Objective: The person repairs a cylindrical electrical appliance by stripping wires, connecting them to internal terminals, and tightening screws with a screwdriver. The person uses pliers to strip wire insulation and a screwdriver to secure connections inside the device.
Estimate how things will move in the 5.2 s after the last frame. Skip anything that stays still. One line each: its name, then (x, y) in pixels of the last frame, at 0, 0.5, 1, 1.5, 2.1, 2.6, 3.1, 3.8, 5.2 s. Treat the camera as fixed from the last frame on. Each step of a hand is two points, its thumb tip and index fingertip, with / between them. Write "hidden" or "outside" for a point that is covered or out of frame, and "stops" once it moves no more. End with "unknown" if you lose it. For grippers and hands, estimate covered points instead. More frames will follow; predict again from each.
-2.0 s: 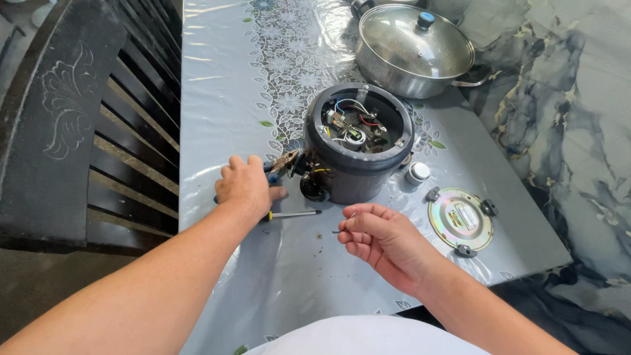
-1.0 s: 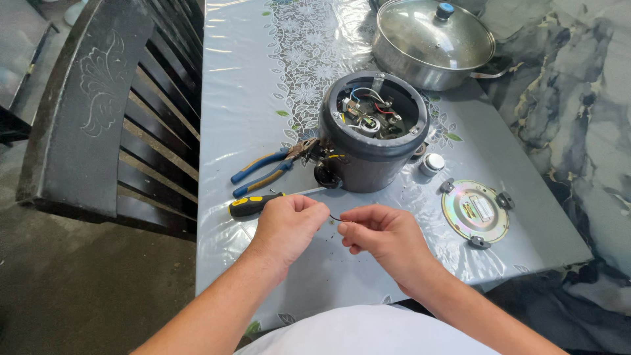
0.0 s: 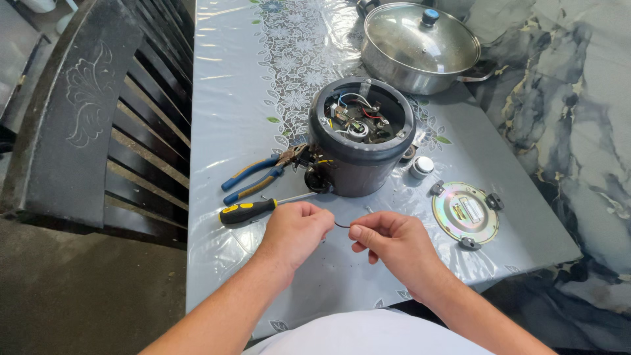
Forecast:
thin white wire with metal end: (369, 209) (379, 215) (363, 210) (362, 207) (358, 195) (359, 199) (360, 199) hidden (360, 184)
left hand: (331, 218)/(328, 229) (339, 223)/(334, 222) (354, 221)/(354, 215) (352, 206)/(350, 208) (355, 203)/(351, 197) (354, 203)/(351, 202) (354, 203)/(348, 186) (348, 180)/(344, 183) (352, 186)/(351, 187)
right hand: (354, 230)/(350, 231) (372, 220)/(376, 213) (371, 217)/(367, 217) (366, 217)/(365, 199) (370, 205)/(371, 208) (363, 207)/(365, 213) (364, 206)/(364, 216) (358, 193)/(358, 192) (372, 189)/(371, 193)

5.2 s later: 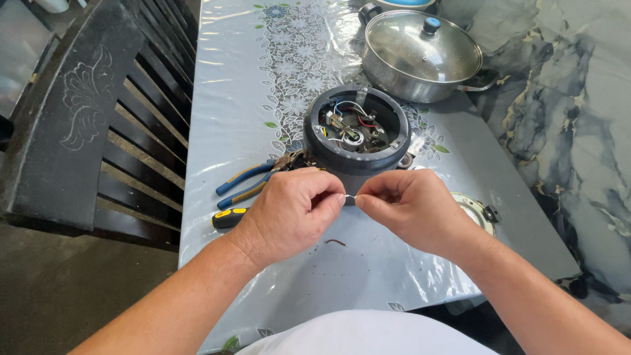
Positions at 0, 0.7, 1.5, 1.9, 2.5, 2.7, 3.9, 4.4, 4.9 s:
thin white wire with metal end: (350, 196) (348, 193) (354, 185) (359, 187) (352, 205) (350, 210) (351, 254) hidden hidden
left hand: (340, 199)/(339, 199) (342, 195)/(341, 199) (344, 187)/(343, 191) (349, 189)/(348, 190) (340, 204)/(339, 203) (337, 203)/(338, 205) (335, 246)/(337, 250) (343, 257)/(343, 260) (362, 267)/(359, 271)
right hand: (362, 201)/(362, 204) (357, 198)/(358, 192) (364, 191)/(367, 184) (359, 196)/(357, 186) (364, 209)/(363, 207) (363, 216)/(362, 211) (360, 258)/(350, 263) (353, 259)/(352, 266) (370, 272)/(368, 276)

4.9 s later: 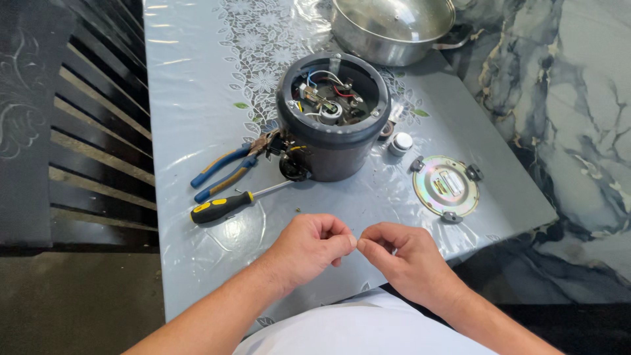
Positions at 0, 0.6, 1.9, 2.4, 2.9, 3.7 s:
short dark red wire: hidden (338, 214) (344, 173) (338, 168) (347, 164) hidden
thin white wire with metal end: hidden (392, 253) (350, 163) (341, 158) (349, 153) hidden
left hand: (355, 241)/(353, 245) (330, 219)/(329, 214) (341, 176)/(343, 184) (334, 174)/(338, 178) (343, 170)/(346, 174) (321, 181)/(320, 190)
right hand: (364, 245)/(362, 249) (379, 222)/(371, 224) (359, 167)/(347, 170) (355, 162)/(342, 166) (359, 153)/(349, 160) (334, 191)/(334, 184)

